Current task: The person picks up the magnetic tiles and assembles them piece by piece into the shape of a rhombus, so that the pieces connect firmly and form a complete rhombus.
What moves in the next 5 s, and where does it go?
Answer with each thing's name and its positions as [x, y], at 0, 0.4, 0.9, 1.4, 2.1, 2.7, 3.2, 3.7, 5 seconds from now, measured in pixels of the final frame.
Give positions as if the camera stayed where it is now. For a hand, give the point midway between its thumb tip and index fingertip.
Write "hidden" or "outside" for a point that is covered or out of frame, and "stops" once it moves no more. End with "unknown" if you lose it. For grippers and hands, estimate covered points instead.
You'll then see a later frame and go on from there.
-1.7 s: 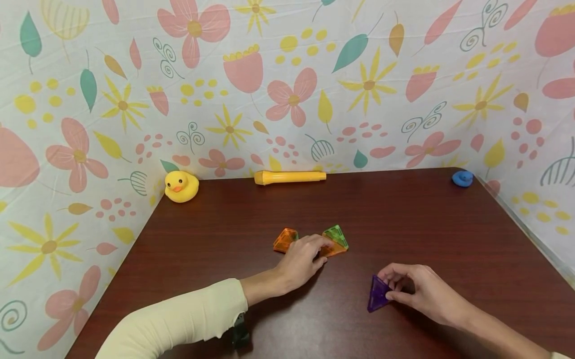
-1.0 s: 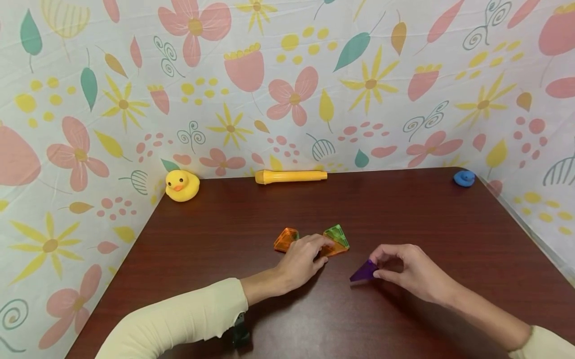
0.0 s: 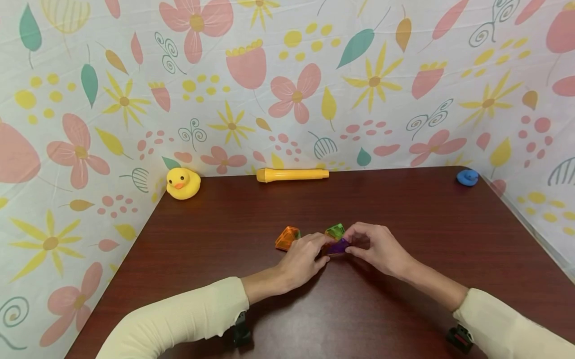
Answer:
left hand: [342, 251] [342, 251] [342, 251] [341, 252] [341, 252] [342, 251] [341, 251] [341, 247] [304, 229]
right hand: [354, 248] [352, 248] [352, 249] [353, 248] [353, 247] [353, 246] [352, 245] [351, 240] [344, 242]

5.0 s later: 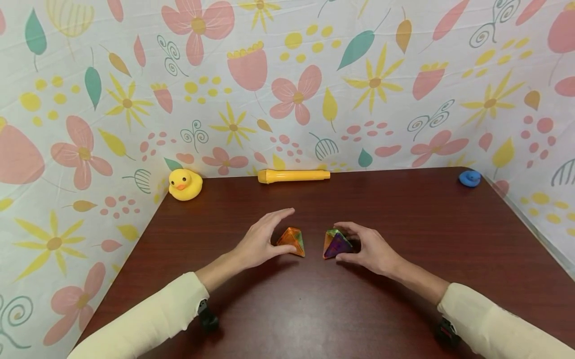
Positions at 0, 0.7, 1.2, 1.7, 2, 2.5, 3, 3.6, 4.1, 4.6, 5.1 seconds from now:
orange magnetic tile pyramid: [291, 241] [292, 241] [292, 241] [294, 241] [296, 242] [300, 243] [306, 244] stops
left hand: [305, 230] [298, 241] [298, 241] [301, 241] [303, 241] [307, 242] [313, 242] [310, 243] [306, 244] unknown

